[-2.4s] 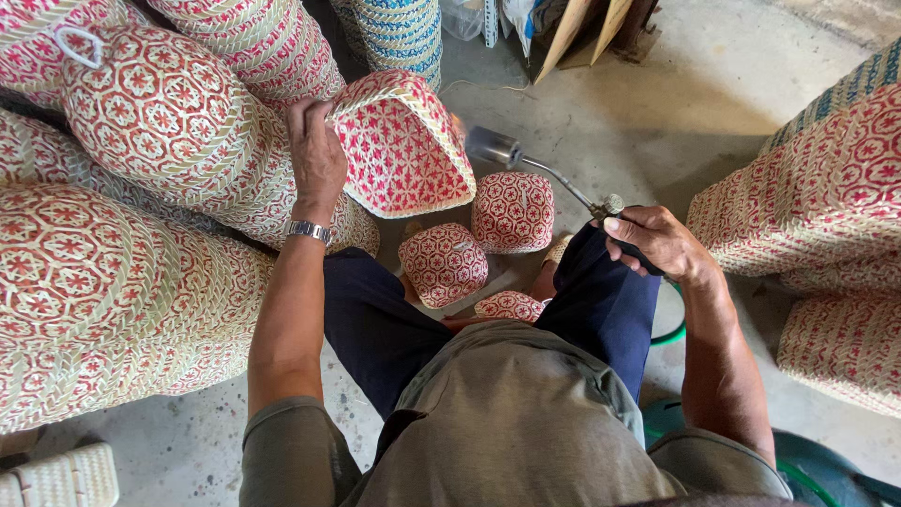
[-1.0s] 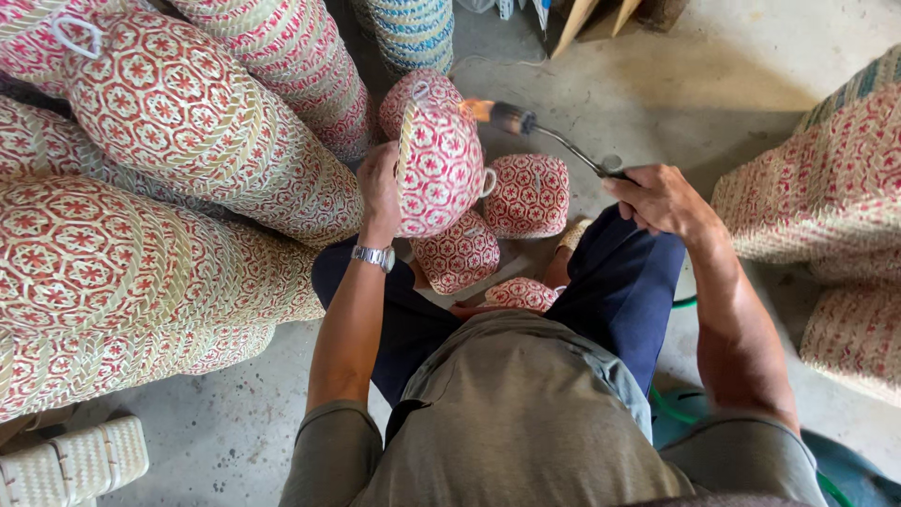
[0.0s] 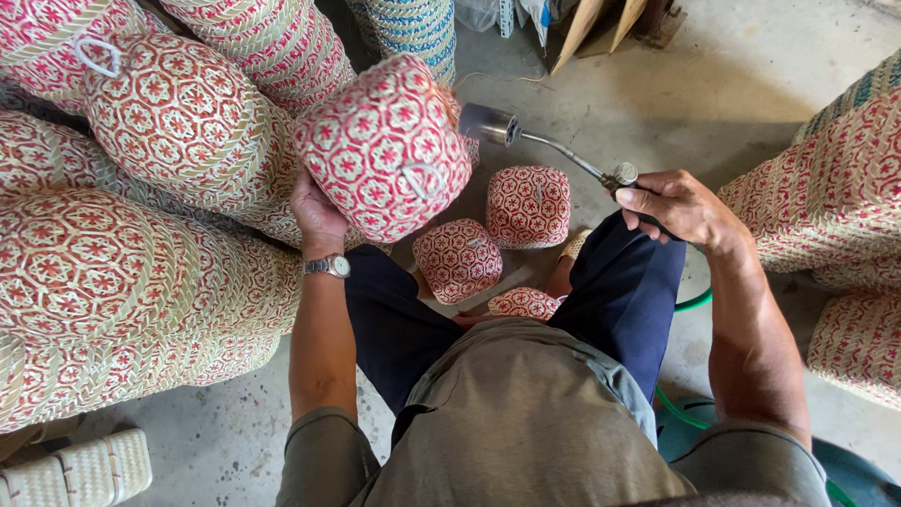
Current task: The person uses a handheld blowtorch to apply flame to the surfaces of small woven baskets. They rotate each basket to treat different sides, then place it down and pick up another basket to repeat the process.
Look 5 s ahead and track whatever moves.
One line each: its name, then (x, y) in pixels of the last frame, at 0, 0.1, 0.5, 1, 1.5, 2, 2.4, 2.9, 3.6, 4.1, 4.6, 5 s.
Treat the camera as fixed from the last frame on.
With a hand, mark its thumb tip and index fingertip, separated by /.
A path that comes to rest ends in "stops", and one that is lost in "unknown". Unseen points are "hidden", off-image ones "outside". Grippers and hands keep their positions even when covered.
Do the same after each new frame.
handheld gas blowtorch: (591, 169) (591, 173) (562, 196) (575, 207) (600, 163) (584, 166) (555, 196) (585, 133) (609, 55) (603, 56) (596, 54) (565, 69)
red and white woven basket with loop: (383, 148) (384, 142) (378, 127) (388, 123) (394, 135) (388, 139) (390, 136) (419, 155) (408, 111) (407, 129) (411, 112) (417, 111)
left hand: (297, 165)/(317, 147) (296, 168)/(317, 145) (308, 162)/(330, 134) (311, 157)/(332, 133) (315, 141)/(326, 132) (325, 139)/(336, 139) (338, 139)/(346, 128) (350, 142)/(361, 134) (354, 110)/(369, 102) (354, 118)/(348, 127) (428, 107)/(391, 74) (432, 104)/(397, 69)
right hand: (620, 196)/(634, 223) (618, 199)/(633, 227) (591, 226)/(602, 248) (597, 226)/(617, 250) (625, 189)/(640, 217) (605, 194)/(627, 216) (584, 215)/(606, 232) (614, 160)/(630, 179) (621, 90)/(638, 93) (616, 84)/(622, 88) (604, 81)/(612, 87) (577, 92)/(589, 93)

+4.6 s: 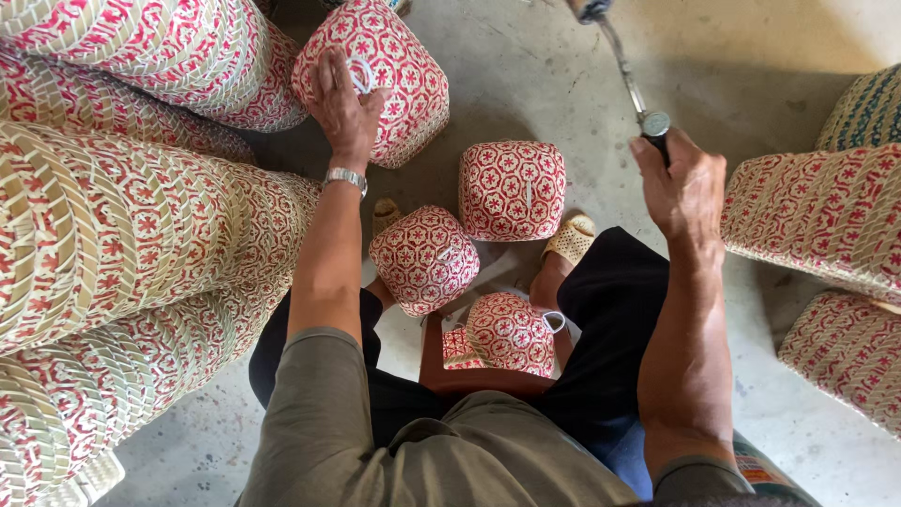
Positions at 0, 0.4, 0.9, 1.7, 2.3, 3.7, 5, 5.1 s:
handheld gas blowtorch: (633, 92) (583, 113) (605, 105) (636, 110) (624, 227) (544, 364) (497, 369) (505, 372)
red and white woven basket with loop: (511, 190) (511, 190) (512, 175) (507, 192) (465, 159) (495, 252) (496, 317) (499, 320)
medium red and white woven basket: hidden hidden hidden hidden hidden (578, 318) (543, 448) (549, 454)
left hand: (392, 89)/(334, 43) (397, 81)/(344, 29) (533, 237)/(525, 206) (441, 198)/(451, 197) (349, 263)/(364, 255) (485, 328)/(456, 284) (483, 375)/(468, 315) (495, 387)/(476, 324)
right hand: (637, 141)/(647, 146) (594, 156)/(612, 153) (607, 141)/(626, 145) (620, 160)/(648, 168) (584, 287)/(590, 263) (531, 405)/(548, 406) (499, 427)/(515, 410) (505, 426)/(520, 413)

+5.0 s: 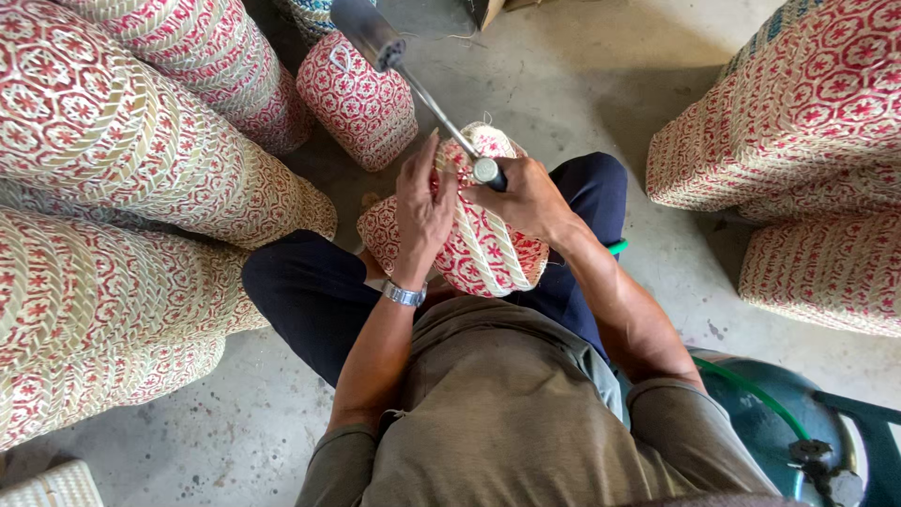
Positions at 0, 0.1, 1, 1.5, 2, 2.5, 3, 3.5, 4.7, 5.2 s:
handheld gas blowtorch: (458, 137) (464, 137) (554, 74) (508, 96) (567, 110) (627, 104) (572, 117) (505, 183) (524, 134) (483, 128)
red and white woven basket with loop: (472, 225) (474, 226) (373, 212) (370, 157) (468, 182) (518, 192) (344, 100) (306, 91) (363, 114) (402, 115)
medium red and white woven basket: (518, 253) (523, 254) (515, 138) (476, 178) stops
left hand: (452, 165)/(435, 130) (462, 167)/(440, 128) (301, 230)/(304, 217) (290, 217)/(291, 196) (369, 217)/(372, 183) (473, 238)/(485, 230) (344, 160)/(349, 150) (331, 151)/(312, 148) (322, 158)/(320, 155) (354, 152)/(370, 157)
right hand: (469, 194)/(481, 189) (474, 192)/(486, 190) (538, 117)/(557, 129) (503, 146)/(529, 144) (556, 157)/(575, 169) (604, 158)/(616, 169) (579, 163)/(596, 165) (529, 216)/(553, 212) (542, 169)/(563, 182) (505, 169)/(528, 165)

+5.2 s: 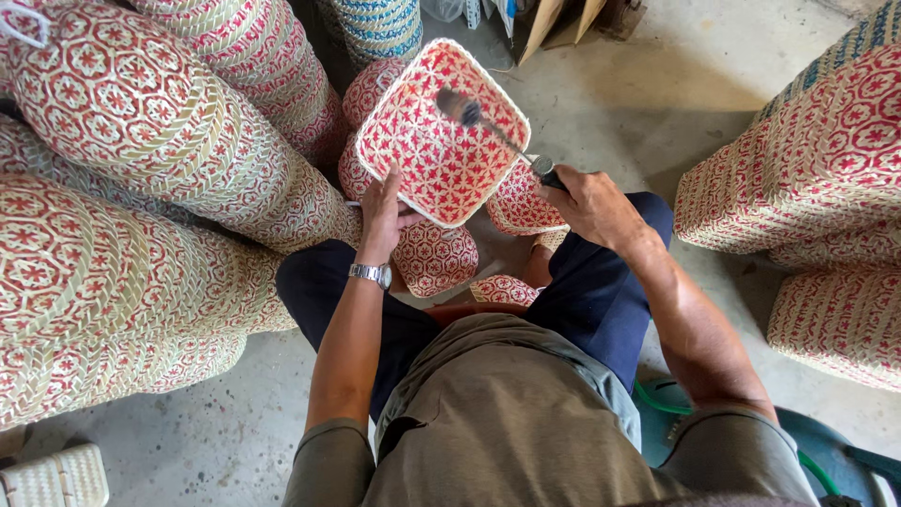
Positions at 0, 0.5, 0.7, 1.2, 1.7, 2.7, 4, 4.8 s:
handheld gas blowtorch: (521, 152) (516, 171) (528, 167) (486, 191) (570, 109) (585, 95) (529, 179) (538, 222)
red and white woven basket with loop: (442, 134) (424, 121) (414, 120) (451, 127) (453, 143) (495, 196) (406, 137) (399, 118)
left hand: (395, 165)/(406, 170) (397, 177)/(383, 171) (394, 181)/(374, 174) (411, 188)/(415, 177) (440, 210)/(455, 202) (423, 197)/(426, 200) (417, 213)/(378, 198) (407, 188)/(374, 180)
right hand: (538, 192)/(561, 190) (535, 208)/(554, 198) (540, 214)/(560, 207) (512, 221)/(527, 214) (551, 164)/(591, 172) (588, 144)/(614, 144) (543, 220)/(566, 223) (568, 249)/(588, 267)

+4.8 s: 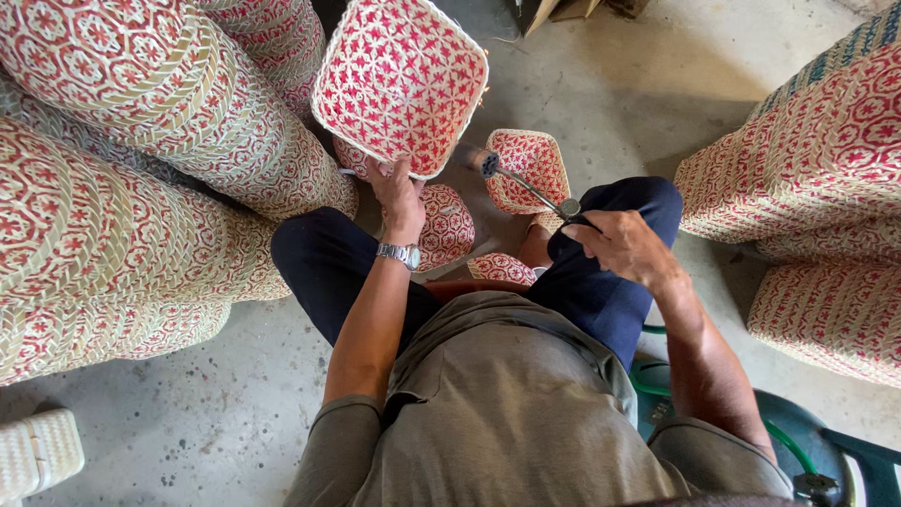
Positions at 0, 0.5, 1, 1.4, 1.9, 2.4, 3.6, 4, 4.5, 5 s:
handheld gas blowtorch: (542, 197) (569, 167) (579, 143) (577, 157) (585, 129) (547, 143) (585, 57) (588, 55) (566, 156) (583, 136)
red and white woven basket with loop: (400, 82) (399, 88) (414, 96) (412, 102) (435, 120) (473, 129) (495, 152) (494, 112) (424, 140) (407, 131)
left hand: (406, 156)/(371, 147) (402, 166)/(365, 155) (389, 161)/(364, 145) (384, 155)/(365, 142) (399, 164)/(391, 161) (424, 159)/(426, 171) (413, 128)/(412, 128) (475, 222)/(473, 185) (410, 154)/(408, 153) (334, 136)/(345, 158)
right hand: (571, 226)/(590, 245) (582, 201)/(600, 221) (596, 173)/(615, 204) (597, 176)/(618, 208) (602, 153)/(622, 187) (561, 170)/(585, 179) (578, 107)/(604, 118) (582, 91)/(598, 107) (596, 177)/(612, 199) (605, 169)/(621, 195)

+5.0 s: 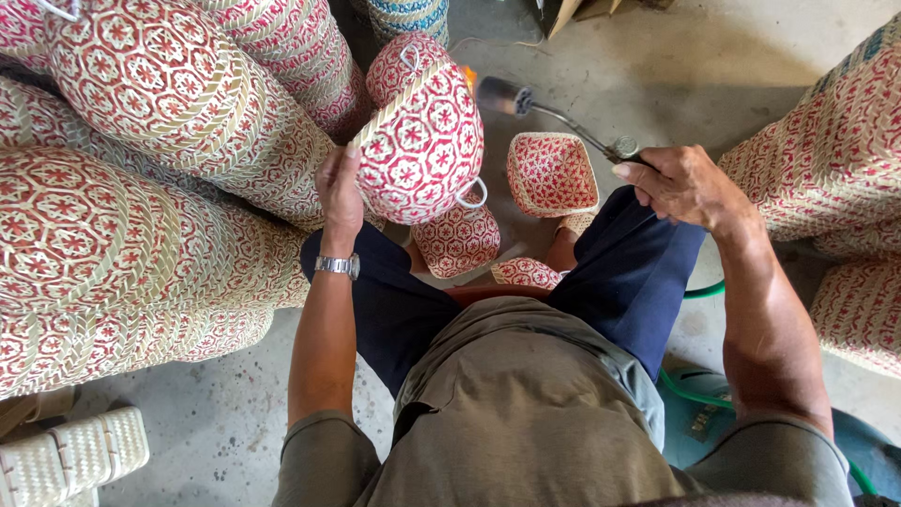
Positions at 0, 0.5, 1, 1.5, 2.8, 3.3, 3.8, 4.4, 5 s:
handheld gas blowtorch: (594, 141) (590, 155) (573, 173) (589, 175) (542, 194) (576, 163) (589, 125) (573, 176) (644, 82)
red and white woven basket with loop: (420, 145) (390, 135) (385, 114) (386, 114) (389, 120) (384, 120) (396, 129) (399, 123) (387, 96)
left hand: (350, 154)/(362, 174) (293, 166)/(315, 142) (313, 170)/(331, 141) (300, 158)/(320, 132) (320, 147)/(339, 122) (304, 148)/(322, 127) (300, 153)/(321, 137) (333, 143)/(351, 126) (305, 134)/(319, 118)
right hand: (617, 173)/(637, 198) (627, 183)/(644, 211) (603, 204)/(624, 228) (620, 192)/(641, 216) (578, 219)/(594, 218) (601, 196)/(623, 212) (617, 154)/(635, 180) (599, 198)/(619, 220) (654, 124)/(668, 148)

